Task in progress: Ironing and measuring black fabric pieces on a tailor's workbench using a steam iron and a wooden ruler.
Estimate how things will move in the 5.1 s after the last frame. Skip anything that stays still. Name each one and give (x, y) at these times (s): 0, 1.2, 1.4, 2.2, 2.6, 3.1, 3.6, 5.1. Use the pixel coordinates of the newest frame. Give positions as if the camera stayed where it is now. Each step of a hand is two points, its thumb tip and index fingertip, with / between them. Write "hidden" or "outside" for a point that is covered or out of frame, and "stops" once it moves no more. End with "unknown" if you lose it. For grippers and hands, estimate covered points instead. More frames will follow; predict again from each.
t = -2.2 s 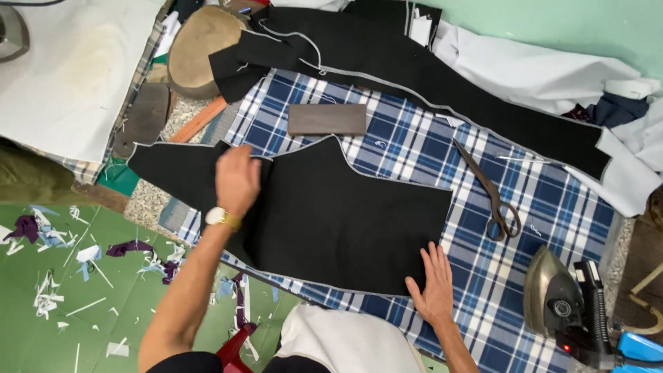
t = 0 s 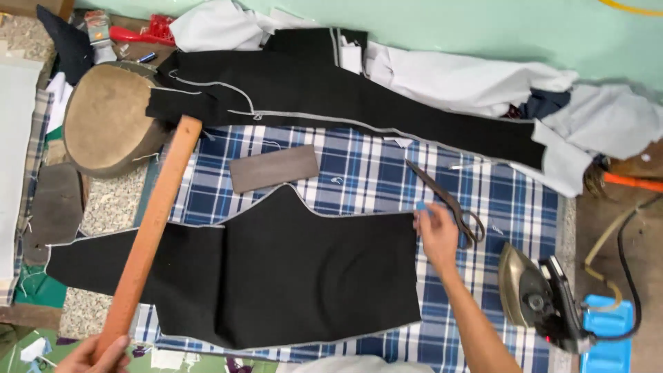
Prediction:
wooden ruler: hidden (318, 276) (316, 279) (317, 268) (315, 267) (314, 268) (314, 267) (354, 281)
blue tailor's chalk: (422, 210) (412, 338) (410, 333) (400, 331) (406, 304) (392, 288) (390, 290) outside
right hand: (422, 212)/(424, 205) (413, 341)/(410, 333) (411, 338)/(410, 331) (400, 335)/(400, 328) (406, 312)/(407, 300) (393, 295)/(393, 286) (388, 294)/(389, 286) outside/(465, 367)

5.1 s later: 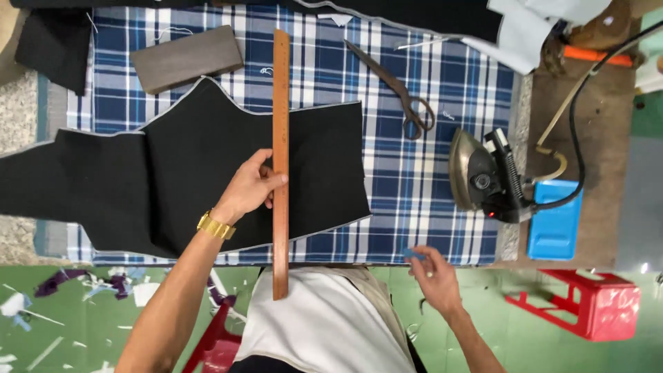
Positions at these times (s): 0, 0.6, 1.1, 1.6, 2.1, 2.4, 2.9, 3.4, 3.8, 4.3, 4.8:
wooden ruler: (281, 165) (306, 185) (322, 173) stops
blue tailor's chalk: (412, 254) (380, 118) (394, 136) (373, 219) (377, 206) stops
left hand: (286, 175)/(283, 156) (312, 201)/(299, 183) (325, 186)/(312, 159) (328, 187)/(315, 153) stops
right hand: (408, 258)/(409, 248) (382, 122)/(381, 115) (393, 141)/(393, 133) (375, 220)/(372, 215) (381, 211)/(379, 204) stops

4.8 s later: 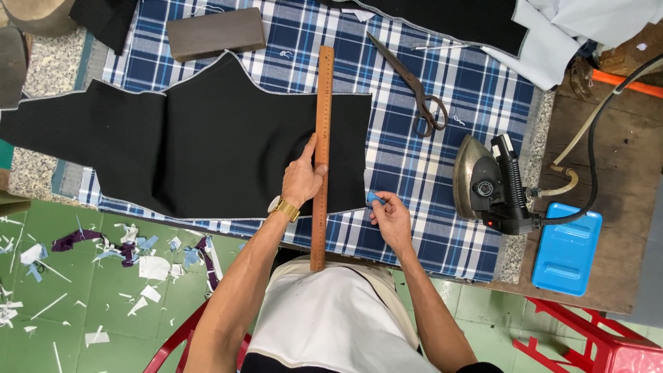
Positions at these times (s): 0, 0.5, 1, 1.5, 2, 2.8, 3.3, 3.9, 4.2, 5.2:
wooden ruler: (322, 159) (322, 159) (321, 158) (319, 153) (253, 143) (310, 241) (312, 239) stops
blue tailor's chalk: (373, 198) (340, 134) (335, 125) (332, 210) (389, 187) (339, 156) stops
left hand: (326, 168)/(316, 133) (325, 167)/(317, 133) (323, 168)/(315, 134) (321, 167)/(314, 135) (250, 190)/(240, 166) (315, 259)/(305, 242) (319, 257)/(309, 239) (319, 253)/(308, 234) stops
right hand: (376, 202)/(375, 196) (344, 139)/(344, 125) (337, 128)/(337, 120) (336, 214)/(334, 204) (392, 189)/(389, 185) (339, 156)/(337, 154) stops

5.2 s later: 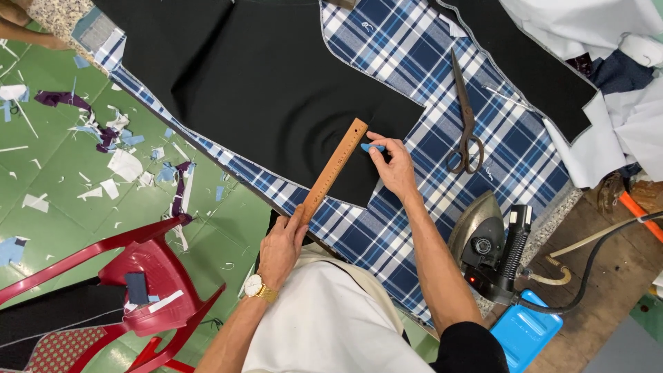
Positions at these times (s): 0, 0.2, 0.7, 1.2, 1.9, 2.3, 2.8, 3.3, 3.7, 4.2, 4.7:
blue tailor's chalk: (371, 147) (371, 148) (371, 147) (380, 128) (376, 124) (374, 124) (378, 128) (370, 159) (348, 175) stops
right hand: (370, 148)/(368, 146) (371, 148)/(368, 147) (370, 148)/(368, 146) (381, 130)/(380, 127) (379, 127)/(375, 119) (376, 128)/(372, 121) (379, 133)/(375, 126) (371, 164)/(371, 152) (351, 178)/(346, 170) stops

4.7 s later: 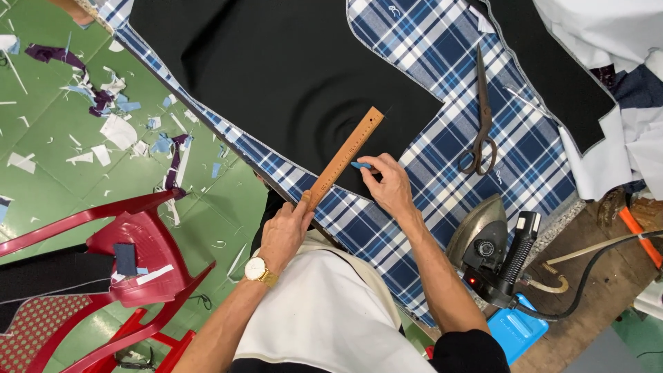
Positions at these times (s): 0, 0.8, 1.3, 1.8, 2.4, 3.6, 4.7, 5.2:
wooden ruler: (312, 197) (313, 196) (313, 197) (266, 141) (295, 144) (298, 145) (339, 97) (344, 97)
blue tailor's chalk: (360, 165) (357, 166) (366, 166) (398, 163) (380, 165) (350, 161) (414, 120) (393, 110)
left hand: (314, 214)/(308, 202) (313, 214)/(307, 201) (313, 214)/(308, 200) (300, 162)/(297, 159) (323, 159)/(323, 165) (326, 157)/(325, 165) (366, 108)/(364, 115) (368, 104)/(372, 119)
right hand: (363, 169)/(358, 162) (360, 171)/(355, 166) (366, 169)/(361, 162) (400, 167)/(399, 157) (381, 169)/(378, 160) (350, 164)/(346, 158) (415, 124)/(413, 116) (396, 113)/(393, 107)

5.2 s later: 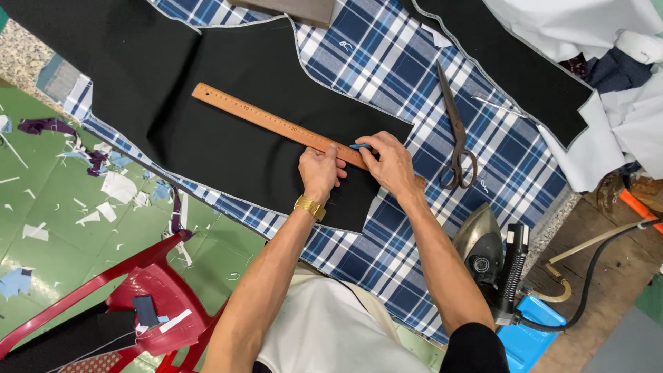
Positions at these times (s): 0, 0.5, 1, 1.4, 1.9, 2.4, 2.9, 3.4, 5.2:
black fabric trouser panel: (215, 114) (215, 114) (215, 114) (215, 114) (215, 114) (215, 114) (215, 114) (215, 114) (241, 46)
wooden ruler: (311, 139) (309, 140) (273, 73) outside outside stops
blue tailor's chalk: (359, 146) (404, 164) (417, 233) (392, 180) outside outside hidden hidden hidden
large tailor's scissors: (457, 128) (457, 128) (457, 128) (457, 128) (457, 128) (457, 128) (450, 126) (459, 128) (471, 129)
left hand: (333, 145)/(341, 158) (333, 149)/(337, 161) (290, 75)/(292, 87) outside/(300, 7) (288, 29)/(283, 50) (277, 109)/(278, 114) (288, 100)/(291, 98) (328, 111)/(332, 89) outside
right hand: (363, 149)/(358, 143) (404, 168)/(401, 159) (417, 239)/(417, 228) (390, 186)/(393, 177) outside outside (455, 89)/(468, 82) (467, 133)/(473, 119) (413, 210)/(416, 202)

